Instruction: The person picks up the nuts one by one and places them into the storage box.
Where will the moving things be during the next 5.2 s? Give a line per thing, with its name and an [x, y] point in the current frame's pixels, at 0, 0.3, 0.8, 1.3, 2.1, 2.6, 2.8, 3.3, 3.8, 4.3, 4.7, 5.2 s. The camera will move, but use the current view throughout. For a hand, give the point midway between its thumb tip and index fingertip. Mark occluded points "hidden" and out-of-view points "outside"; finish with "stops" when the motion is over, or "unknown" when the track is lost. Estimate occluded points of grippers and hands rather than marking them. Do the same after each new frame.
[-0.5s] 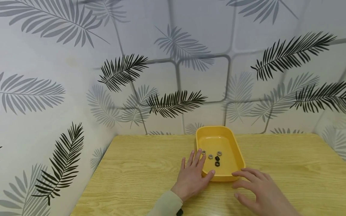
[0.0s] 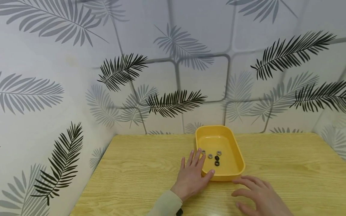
silver hex nut: hidden hidden hidden hidden hidden hidden [232, 214] [231, 205] [235, 188] [237, 175] [236, 167] [234, 158]
right hand: [230, 194] [225, 196] [224, 206] [225, 212] outside [226, 212] [225, 208] [227, 199] [229, 183] [232, 171] [231, 164] [229, 154]

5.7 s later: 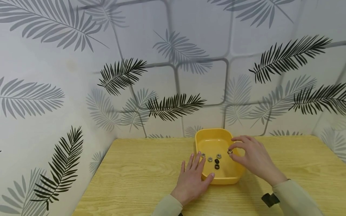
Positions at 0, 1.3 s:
silver hex nut: [230, 152] [216, 150]
right hand: [226, 149] [214, 148]

